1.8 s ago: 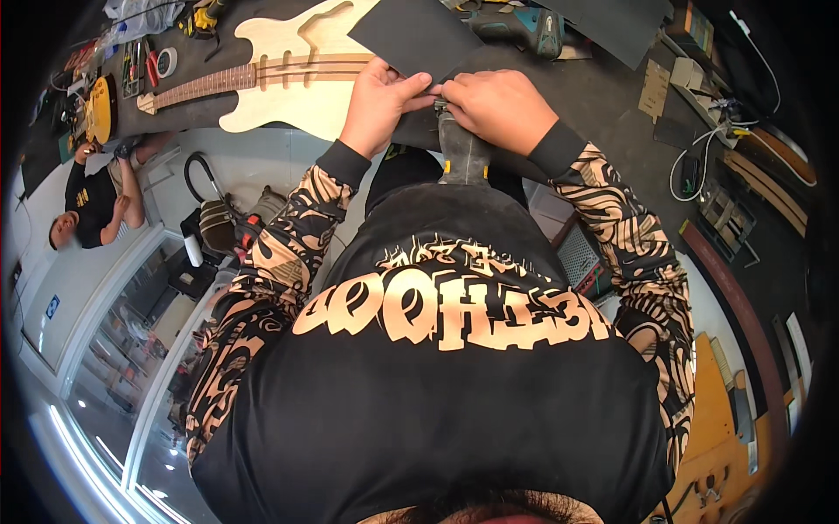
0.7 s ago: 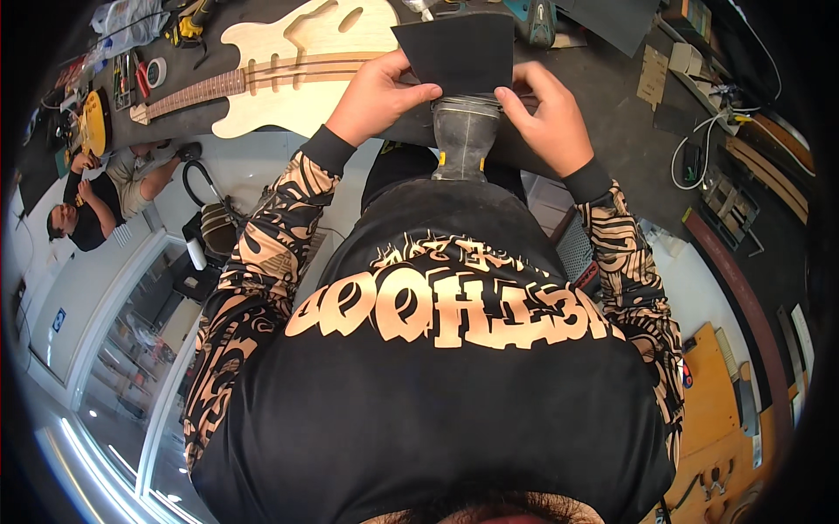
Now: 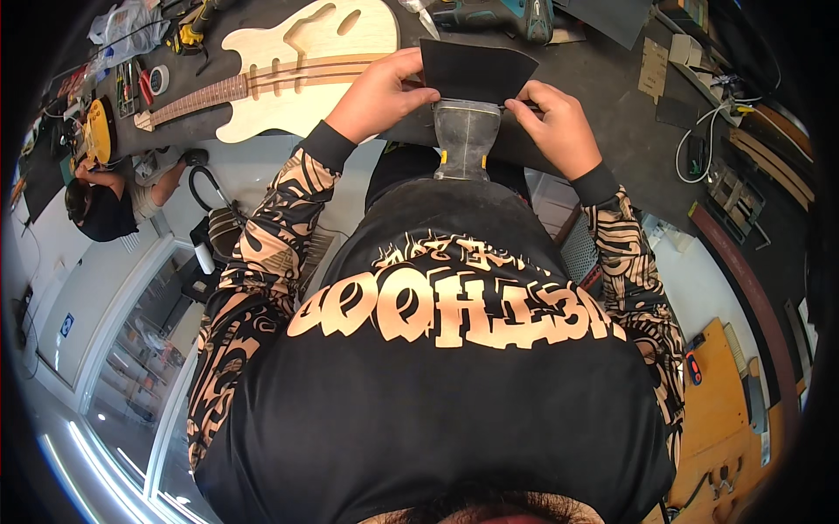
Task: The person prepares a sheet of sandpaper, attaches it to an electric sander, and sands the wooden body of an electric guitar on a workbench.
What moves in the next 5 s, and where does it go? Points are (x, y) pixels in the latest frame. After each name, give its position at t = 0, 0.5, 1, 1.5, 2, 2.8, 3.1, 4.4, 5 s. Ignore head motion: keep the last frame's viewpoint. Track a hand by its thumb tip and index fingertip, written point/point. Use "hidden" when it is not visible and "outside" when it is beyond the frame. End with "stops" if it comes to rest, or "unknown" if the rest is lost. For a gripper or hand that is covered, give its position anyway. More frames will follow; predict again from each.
left hand: (438, 99)/(445, 72) (461, 83)/(462, 77) (456, 86)/(457, 77) (445, 78)/(438, 75) (449, 86)/(437, 80) (452, 94)/(451, 82) stops
right hand: (509, 103)/(521, 101) (507, 102)/(518, 98) (508, 102)/(515, 97) (504, 96)/(510, 90) (510, 98)/(514, 92) (515, 104)/(514, 97) (511, 108)/(507, 89) (504, 107)/(513, 97) (502, 104)/(513, 100)

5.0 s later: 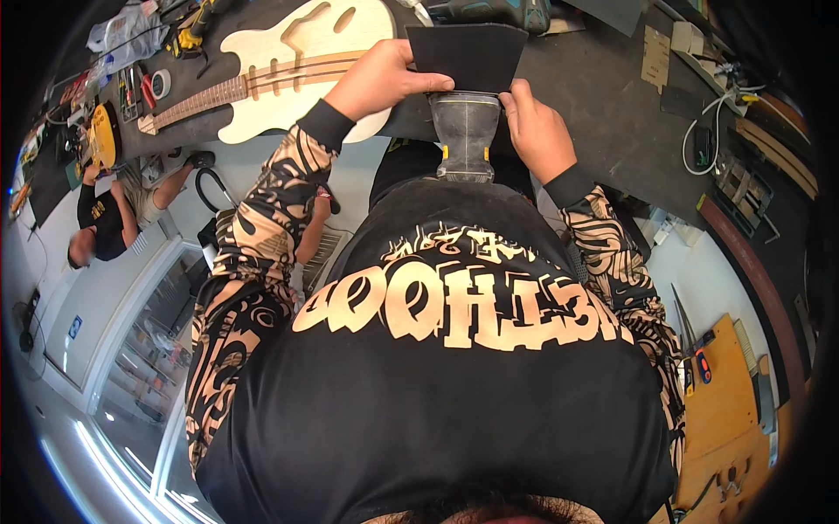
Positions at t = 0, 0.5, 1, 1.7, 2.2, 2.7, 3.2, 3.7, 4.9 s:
black sandpaper sheet: (468, 56) (466, 56) (469, 66) (477, 69) (473, 69) (473, 83) (464, 77) (457, 79) (468, 68)
left hand: (448, 86)/(443, 77) (450, 90)/(449, 79) (453, 93)/(454, 74) (458, 96)/(461, 76) (455, 95)/(458, 77) (452, 96)/(456, 78) (451, 97)/(451, 81) (435, 98)/(431, 80) (450, 96)/(460, 92)
right hand: (500, 97)/(512, 92) (501, 96)/(513, 92) (501, 99)/(512, 91) (505, 98)/(516, 93) (503, 99)/(513, 92) (510, 123)/(515, 91) (502, 149)/(511, 95) (481, 97)/(490, 79) (491, 85)/(510, 75)

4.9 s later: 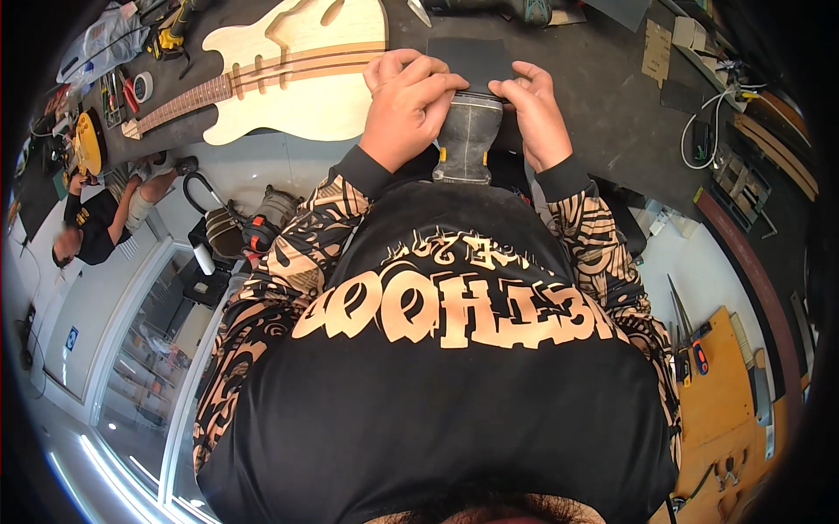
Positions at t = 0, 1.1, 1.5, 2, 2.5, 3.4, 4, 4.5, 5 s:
black sandpaper sheet: (468, 62) (475, 116) (478, 171) (536, 196) (500, 78) (504, 86) (507, 74) (523, 85) (522, 89)
gray electric palm sander: (467, 135) (465, 154) (456, 179) (469, 216) (491, 134) (506, 123) (507, 118) (508, 120) (507, 127)
left hand: (450, 91)/(460, 87) (434, 174)/(454, 183) (430, 202)/(427, 152) (458, 262)/(423, 216) (487, 201)/(490, 150) (491, 91)/(493, 78) (485, 81)/(489, 68) (497, 81)/(488, 74) (499, 80)/(506, 72)
right hand: (492, 79)/(510, 68) (481, 143)/(494, 116) (483, 216)/(506, 178) (527, 206)/(527, 190) (521, 98)/(514, 91) (532, 92)/(521, 81) (531, 85)/(518, 71) (557, 98)/(554, 70) (549, 93)/(538, 92)

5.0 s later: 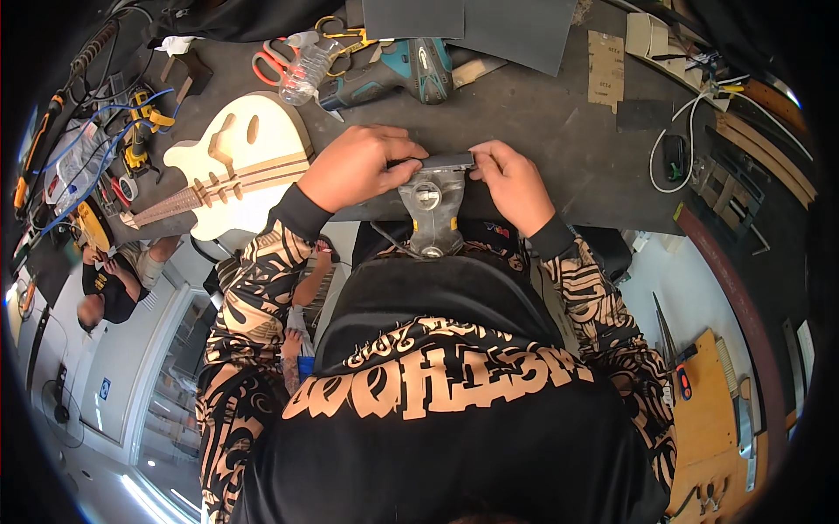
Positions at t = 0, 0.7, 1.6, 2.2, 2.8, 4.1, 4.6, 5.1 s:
left hand: (412, 166)/(421, 153) (405, 180)/(420, 160) (405, 182)/(421, 167) (421, 176)/(424, 163) (403, 188)/(440, 166) (415, 178)/(425, 165) (419, 178)/(428, 162) (425, 181)/(429, 168)
right hand: (479, 153)/(472, 151) (455, 171)/(466, 155) (460, 179)/(471, 169) (466, 177)/(461, 157) (472, 182)/(449, 158) (469, 179)/(450, 157) (460, 180)/(446, 161) (483, 145)/(475, 153)

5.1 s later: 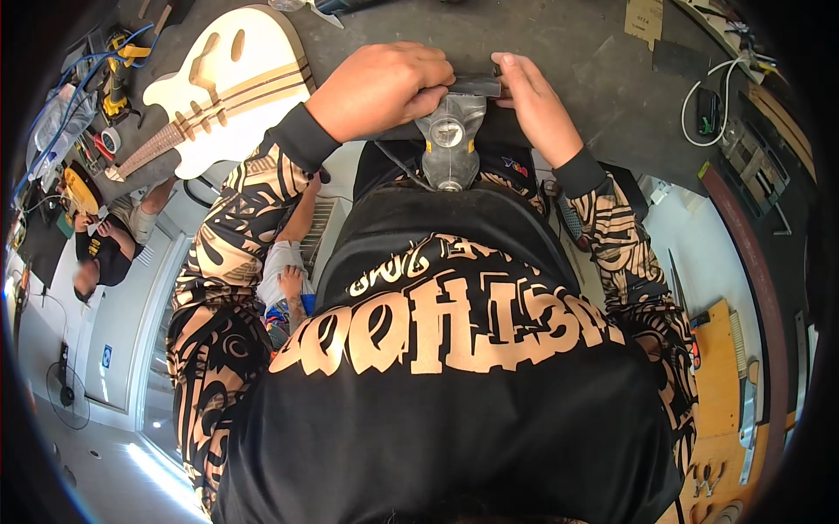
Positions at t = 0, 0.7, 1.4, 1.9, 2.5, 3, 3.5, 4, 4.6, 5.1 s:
black sandpaper sheet: (473, 86) (455, 87) (450, 84) (447, 85) (444, 84) (457, 87) (458, 85) (460, 80) (448, 81) (442, 76)
left hand: (437, 91)/(442, 77) (430, 95)/(446, 79) (402, 101)/(435, 79) (398, 105)/(438, 79) (441, 88)/(453, 78) (446, 93)/(462, 72) (443, 92)/(462, 68) (444, 82)/(439, 73) (431, 94)/(441, 74) (402, 93)/(418, 66)
right hand: (505, 59)/(494, 71) (469, 94)/(471, 74) (475, 94)/(474, 72) (480, 99)/(465, 69) (497, 97)/(468, 71) (477, 89)/(475, 67) (474, 90)/(479, 77) (469, 84)/(485, 83) (482, 86)/(473, 74) (490, 85)/(469, 64)

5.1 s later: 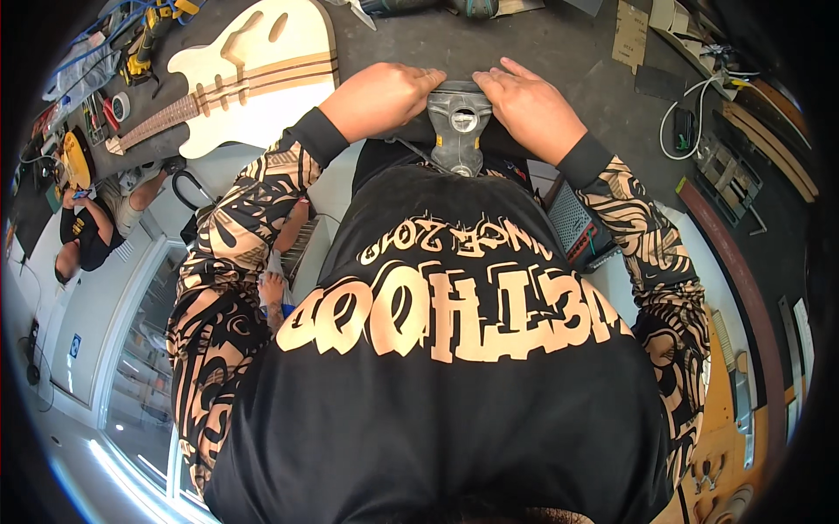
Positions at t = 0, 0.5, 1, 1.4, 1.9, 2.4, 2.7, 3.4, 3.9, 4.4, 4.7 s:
black sandpaper sheet: (458, 85) (457, 85) (468, 80) (477, 83) (484, 86) (473, 80) (454, 75) (428, 67) (246, 121) (374, 67) (374, 77)
gray electric palm sander: (459, 128) (459, 124) (458, 125) (454, 126) (453, 125) (450, 120) (452, 115) (437, 112) (325, 134) (343, 134) (352, 137)
left hand: (420, 95)/(438, 74) (426, 94)/(435, 78) (465, 79)/(461, 84) (462, 83)/(454, 86) (461, 80)/(466, 68) (454, 79)/(459, 68) (428, 68)/(440, 61) (372, 120)/(381, 111) (271, 141)/(340, 88) (355, 185)/(281, 144) (373, 182)/(303, 158)
right hand: (498, 98)/(482, 77) (499, 96)/(476, 74) (489, 95)/(478, 69) (484, 99)/(483, 67) (478, 91)/(489, 78) (492, 122)/(486, 91) (508, 110)/(500, 83) (440, 105)/(432, 69) (347, 136)/(249, 143) (390, 126)/(380, 70) (391, 130)/(378, 105)

